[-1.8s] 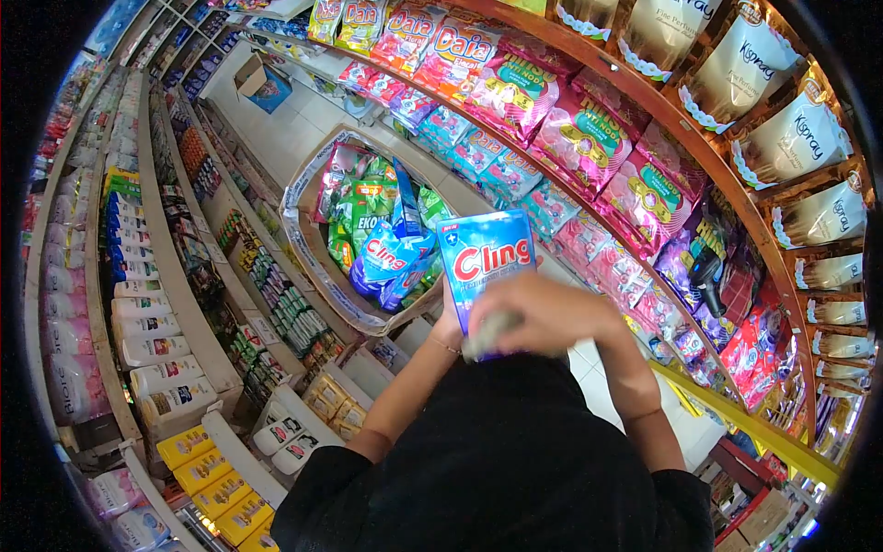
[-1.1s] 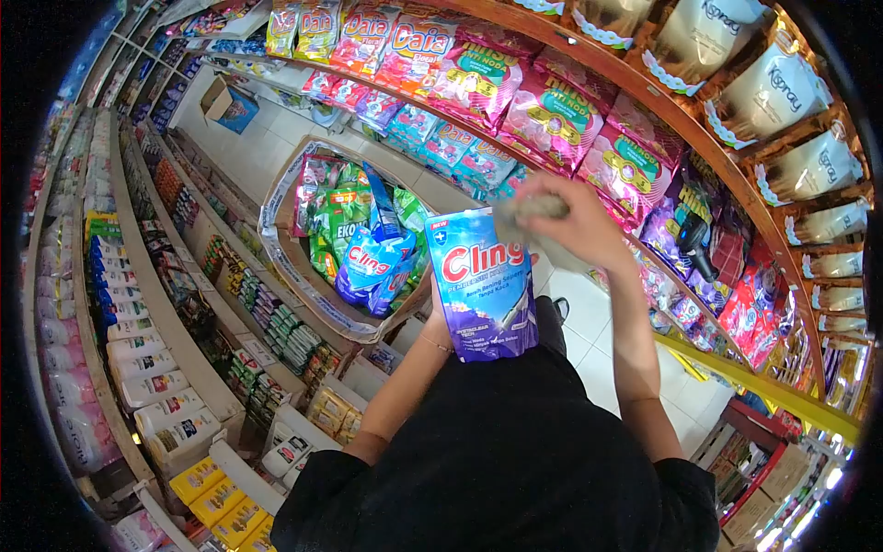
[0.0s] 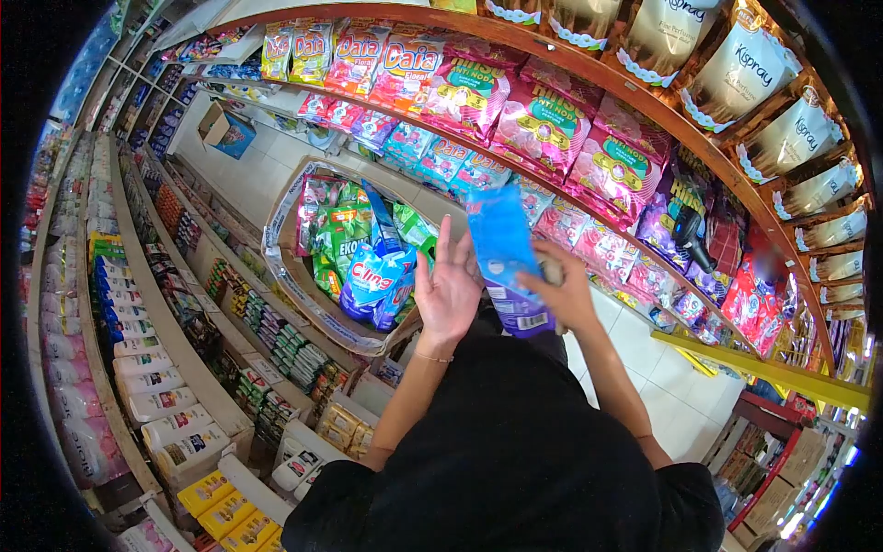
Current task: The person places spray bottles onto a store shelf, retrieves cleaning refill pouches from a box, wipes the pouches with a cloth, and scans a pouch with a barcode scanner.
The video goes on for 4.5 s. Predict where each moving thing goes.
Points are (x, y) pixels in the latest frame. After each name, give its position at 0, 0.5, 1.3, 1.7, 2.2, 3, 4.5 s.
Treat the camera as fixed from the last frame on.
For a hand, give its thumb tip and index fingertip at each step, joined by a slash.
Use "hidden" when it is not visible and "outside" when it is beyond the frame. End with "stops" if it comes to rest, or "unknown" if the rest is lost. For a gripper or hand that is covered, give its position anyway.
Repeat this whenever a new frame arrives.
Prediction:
blue and purple Cling refill pouch: (508, 259) (476, 277) (495, 295) (477, 286) (471, 279) (489, 283) (439, 280)
beige cloth: (550, 273) (593, 238) (476, 241) (503, 353) (502, 357) (504, 219) (535, 276)
left hand: (416, 248)/(454, 216) (453, 250)/(498, 225) (471, 262)/(511, 254) (446, 262)/(503, 247) (444, 262)/(499, 238) (446, 263)/(496, 247) (412, 266)/(450, 261)
right hand: (518, 279)/(521, 250) (579, 221)/(583, 209) (481, 259)/(455, 240) (514, 347)/(488, 345) (518, 360)/(491, 357) (522, 231)/(500, 217) (537, 288)/(523, 272)

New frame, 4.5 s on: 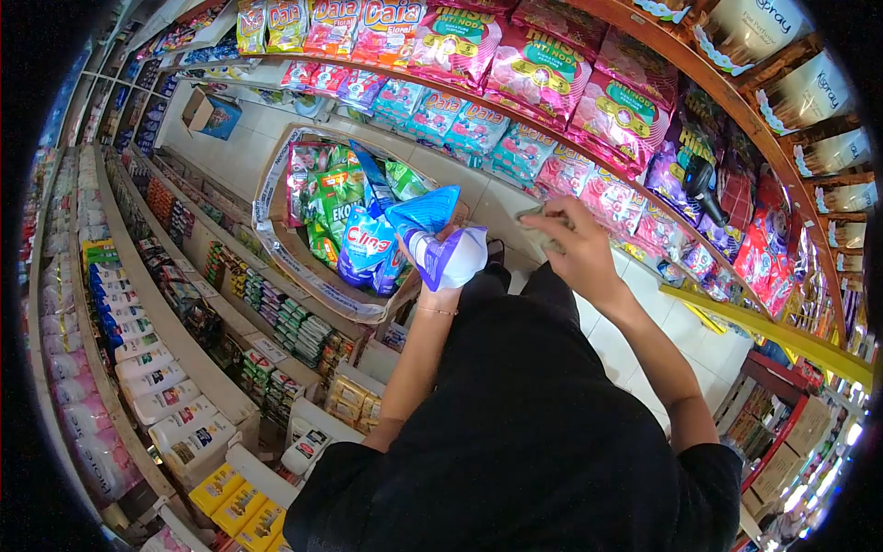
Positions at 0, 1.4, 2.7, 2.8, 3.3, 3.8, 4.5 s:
blue and purple Cling refill pouch: (437, 237) (437, 231) hidden hidden (450, 217) (469, 204) (513, 216)
beige cloth: (542, 228) (568, 185) (465, 162) (457, 181) (477, 231) (505, 218) (586, 213)
right hand: (545, 241)/(528, 224) (565, 197)/(557, 164) (483, 177)/(461, 156) (464, 203)/(434, 196) (502, 247)/(474, 228) (485, 248)/(503, 199) (560, 211)/(558, 202)

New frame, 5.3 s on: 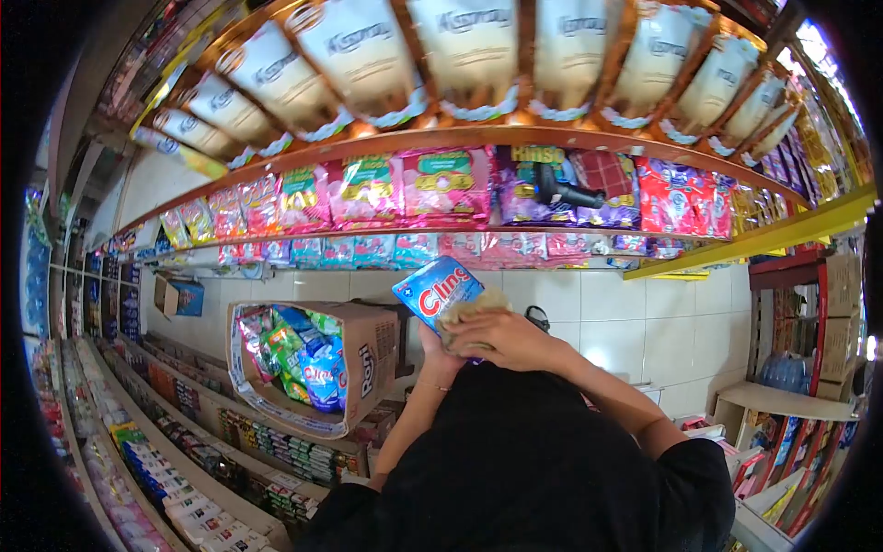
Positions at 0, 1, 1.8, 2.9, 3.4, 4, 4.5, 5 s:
blue and purple Cling refill pouch: (444, 298) (563, 300) (582, 280) (626, 266) (550, 296) (569, 313) (571, 311) (564, 307)
beige cloth: (472, 316) hidden (665, 175) stops
red checked cloth: (600, 172) hidden (603, 323) (668, 246) (615, 350) (553, 256) (587, 287) (596, 309)
left hand: (418, 304)/(450, 289) (523, 293)/(576, 258) (557, 277)/(602, 257) (566, 280)/(551, 251) (551, 293)/(572, 267) (550, 306)/(573, 281) (548, 300)/(575, 277) (552, 296)/(585, 272)
right hand: (467, 353)/(455, 346) (602, 160)/(604, 142) (632, 324)/(619, 329) (651, 269)/(637, 235) (634, 365)/(630, 334) (571, 266)/(558, 239) (600, 301)/(596, 276) (611, 329)/(608, 309)

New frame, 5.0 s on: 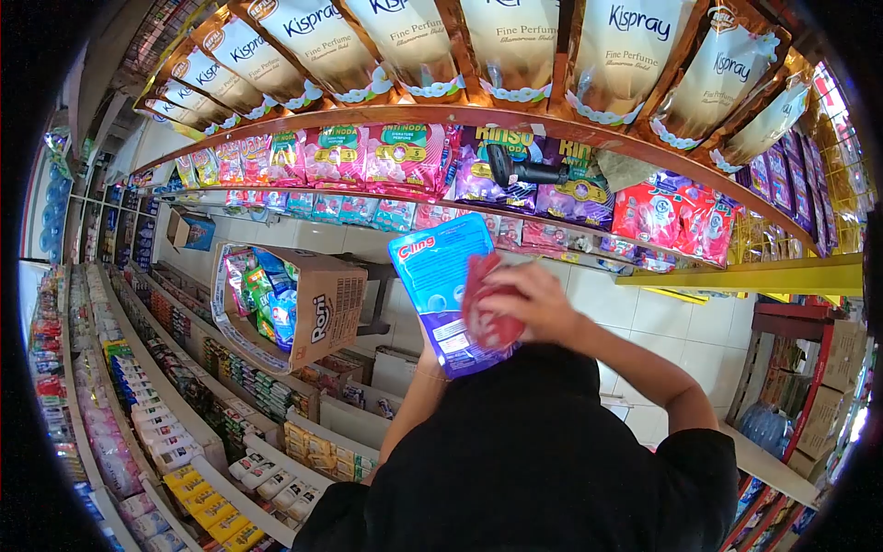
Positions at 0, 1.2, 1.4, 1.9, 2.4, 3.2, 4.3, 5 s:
blue and purple Cling refill pouch: (451, 293) (326, 329) (332, 323) (357, 314) (451, 286) (793, 308) hidden hidden
red checked cloth: (490, 304) (575, 159) stops
black barcode scanner: (520, 170) (486, 287) (496, 304) (496, 207) (509, 178) stops
left hand: (439, 279)/(485, 262) (312, 331)/(326, 282) (314, 324)/(324, 273) (331, 304)/(360, 255) (412, 267)/(416, 245) (741, 412)/(776, 316) unknown
right hand: (501, 329)/(485, 305) (523, 304)/(509, 308) (537, 322)/(507, 329) (511, 231)/(508, 207) (487, 293)/(480, 237) (724, 362)/(794, 282) unknown

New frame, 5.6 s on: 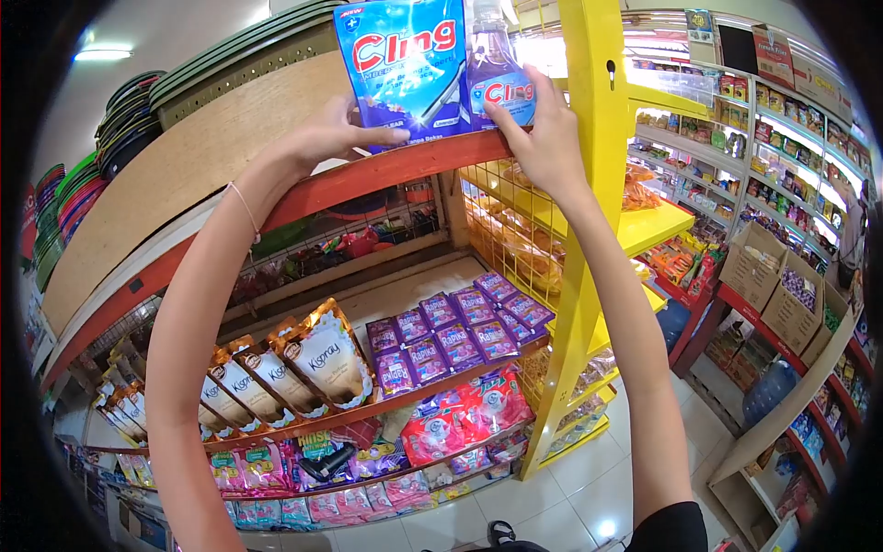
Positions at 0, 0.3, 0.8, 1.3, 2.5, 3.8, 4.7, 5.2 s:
blue and purple Cling refill pouch: (407, 73) (409, 71) (416, 94) stops
beige cloth: (395, 424) (395, 424) (395, 424) (395, 424) hidden outside (231, 551) outside
left hand: (410, 141)/(390, 112) (408, 127)/(387, 112) (323, 183)/(319, 152) outside (374, 500)/(374, 487) outside outside outside
right hand: (491, 108)/(533, 68) (492, 111)/(536, 68) (498, 172)/(540, 113) (426, 489)/(415, 477) (386, 419)/(388, 410) outside (201, 547)/(206, 551) (199, 545)/(208, 549)

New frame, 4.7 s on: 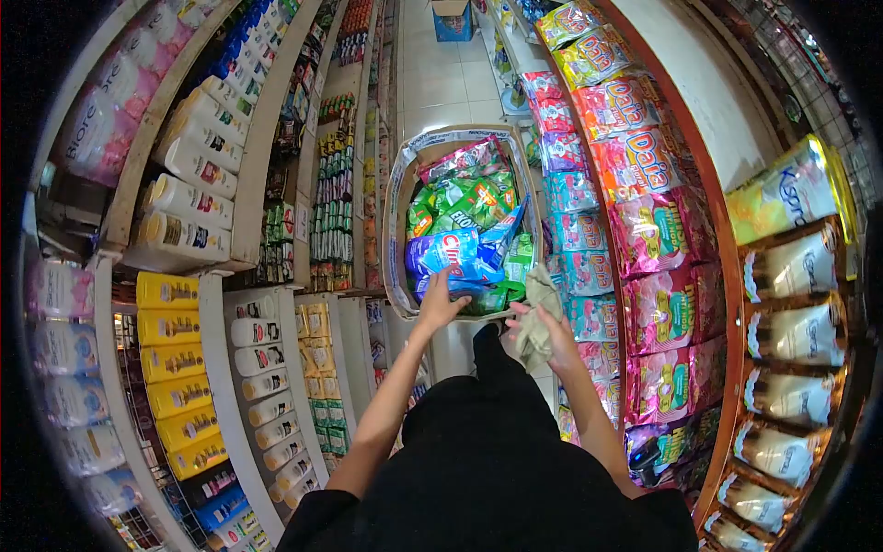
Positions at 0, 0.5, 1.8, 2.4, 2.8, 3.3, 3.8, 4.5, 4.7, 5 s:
blue and purple Cling refill pouch: (444, 255) (444, 254) hidden hidden hidden hidden hidden hidden (542, 510) (547, 501)
beige cloth: (537, 315) (523, 282) (607, 498) outside (583, 545) outside outside outside (613, 534) (540, 551)
left hand: (468, 298)/(453, 266) (448, 284)/(442, 282) unknown
right hand: (541, 306)/(529, 295) (536, 274)/(529, 273) (598, 505)/(607, 493) outside (566, 551)/(582, 537) outside outside outside (596, 548)/(590, 533) outside/(544, 543)

